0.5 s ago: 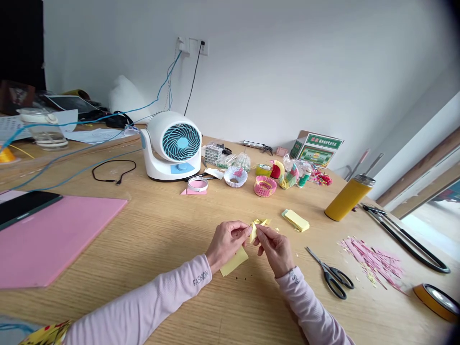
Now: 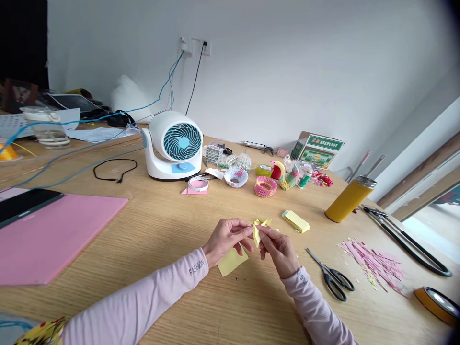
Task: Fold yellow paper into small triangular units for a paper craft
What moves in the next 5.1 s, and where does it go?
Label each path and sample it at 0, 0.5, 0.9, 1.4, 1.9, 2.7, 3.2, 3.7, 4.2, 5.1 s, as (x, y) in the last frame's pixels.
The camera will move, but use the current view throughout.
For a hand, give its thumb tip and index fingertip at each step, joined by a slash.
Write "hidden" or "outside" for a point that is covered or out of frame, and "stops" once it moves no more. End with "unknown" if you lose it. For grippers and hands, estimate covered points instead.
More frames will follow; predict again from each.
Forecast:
small folded yellow paper triangle: (256, 235) (254, 239) (253, 238) (257, 233) (256, 233) (254, 238) (258, 232) (254, 237) (250, 243) (244, 232)
left hand: (256, 229)/(256, 231) (257, 232)/(251, 237) (257, 230)/(251, 236) (258, 238)/(254, 238) (260, 240)/(255, 239) (257, 235)/(256, 239) (260, 238)/(253, 235) (255, 237)/(245, 250) (252, 230)/(244, 247) (241, 223)/(246, 232)
right hand: (261, 233)/(251, 227) (258, 237)/(248, 232) (257, 236)/(248, 230) (260, 233)/(252, 225) (259, 233)/(253, 228) (258, 237)/(253, 235) (258, 235)/(256, 238) (250, 246)/(253, 258) (254, 243)/(256, 258) (279, 242)/(289, 230)

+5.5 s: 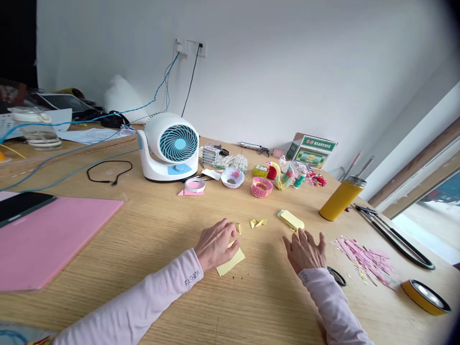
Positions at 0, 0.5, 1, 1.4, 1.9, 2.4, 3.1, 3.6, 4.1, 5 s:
yellow paper slip: (231, 262) (228, 252) (230, 246) (237, 240) (238, 248) (238, 253) (249, 238) (250, 241) (246, 240) (241, 239)
stack of yellow paper slips: (231, 263) (231, 263) (229, 253) (234, 254) (238, 250) (239, 256) (239, 262) stops
left hand: (239, 240)/(235, 238) (233, 256)/(229, 245) (233, 251)/(226, 241) (242, 244)/(235, 239) (240, 234)/(240, 238) (242, 238)/(239, 241) (247, 238)/(248, 241) (242, 235)/(247, 239) (246, 239)/(238, 232) (242, 235)/(241, 234)
right hand: (283, 237)/(288, 236) (246, 245)/(242, 239) (246, 243)/(240, 238) (242, 246)/(244, 239) (248, 244)/(248, 233) (249, 247)/(246, 237) (255, 237)/(255, 240) (259, 238)/(261, 241) (260, 232)/(252, 229) (246, 239)/(243, 248)

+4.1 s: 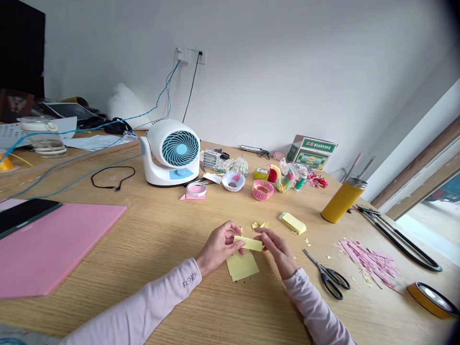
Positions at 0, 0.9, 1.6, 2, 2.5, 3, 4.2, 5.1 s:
left hand: (248, 243)/(241, 235) (245, 238)/(243, 238) (247, 237)/(242, 241) (244, 228)/(240, 238) (250, 236)/(245, 241) (252, 240)/(247, 244) (248, 238)/(249, 238) (254, 241)/(260, 243)
right hand: (262, 236)/(254, 232) (249, 242)/(246, 251) (245, 241)/(242, 248) (244, 241)/(245, 252) (250, 235)/(250, 244) (261, 230)/(255, 234) (252, 240)/(250, 238) (256, 241)/(251, 239)

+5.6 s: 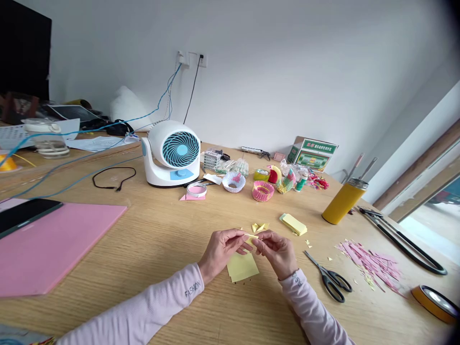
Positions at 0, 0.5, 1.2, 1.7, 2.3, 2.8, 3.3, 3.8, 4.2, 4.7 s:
yellow paper slip: (251, 239) (250, 244) (249, 247) (250, 245) (251, 243) (245, 246) stops
left hand: (248, 238)/(253, 241) (250, 239)/(252, 246) (252, 244)/(248, 251) (249, 235)/(246, 244) (255, 251)/(254, 245) (249, 236)/(252, 239) (251, 242)/(256, 239) (250, 241)/(255, 238) (251, 244)/(255, 239) (247, 248)/(250, 246)
right hand: (254, 243)/(256, 242) (254, 241)/(255, 245) (252, 245)/(256, 252) (257, 240)/(253, 242) (254, 239)/(249, 234) (254, 240)/(251, 235) (255, 240)/(254, 234) (255, 241)/(253, 236) (254, 240)/(252, 237) (251, 241)/(248, 240)

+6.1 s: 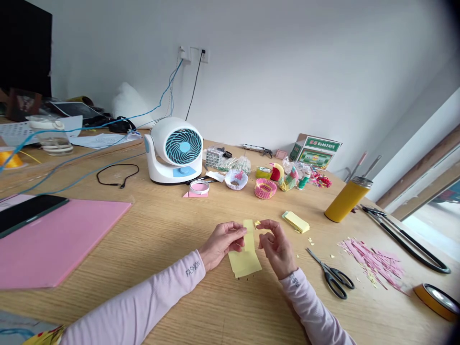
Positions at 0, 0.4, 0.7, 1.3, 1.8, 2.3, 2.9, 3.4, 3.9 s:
left hand: (249, 231)/(247, 234) (248, 232)/(243, 231) (251, 231)/(245, 230) (257, 238)/(249, 233) (254, 238)/(247, 223) (255, 237)/(245, 223) (253, 233)/(253, 234) (256, 237)/(255, 241) (254, 234)/(254, 241)
right hand: (261, 234)/(260, 226) (255, 244)/(250, 242) (255, 238)/(253, 240) (257, 234)/(259, 238) (256, 238)/(259, 231) (254, 238)/(258, 232) (250, 240)/(253, 232) (259, 236)/(256, 230) (257, 245)/(252, 244)

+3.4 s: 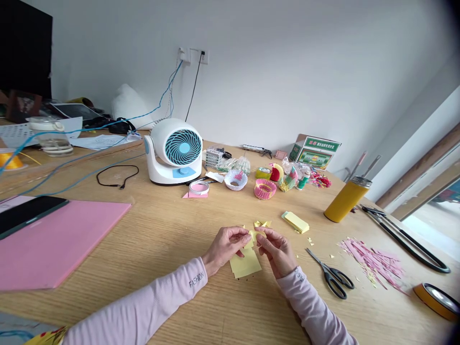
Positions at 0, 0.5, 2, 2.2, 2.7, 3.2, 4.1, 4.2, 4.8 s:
left hand: (255, 237)/(254, 241) (253, 235)/(253, 241) (253, 238)/(255, 241) (255, 240)/(254, 238) (252, 238)/(252, 237) (248, 230)/(245, 230) (255, 242)/(253, 241) (256, 243)/(253, 242) (258, 250)/(251, 247)
right hand: (258, 237)/(255, 230) (256, 245)/(252, 244) (259, 237)/(257, 239) (259, 238)/(258, 238) (258, 239)/(258, 240) (251, 238)/(253, 237) (255, 239)/(258, 239) stops

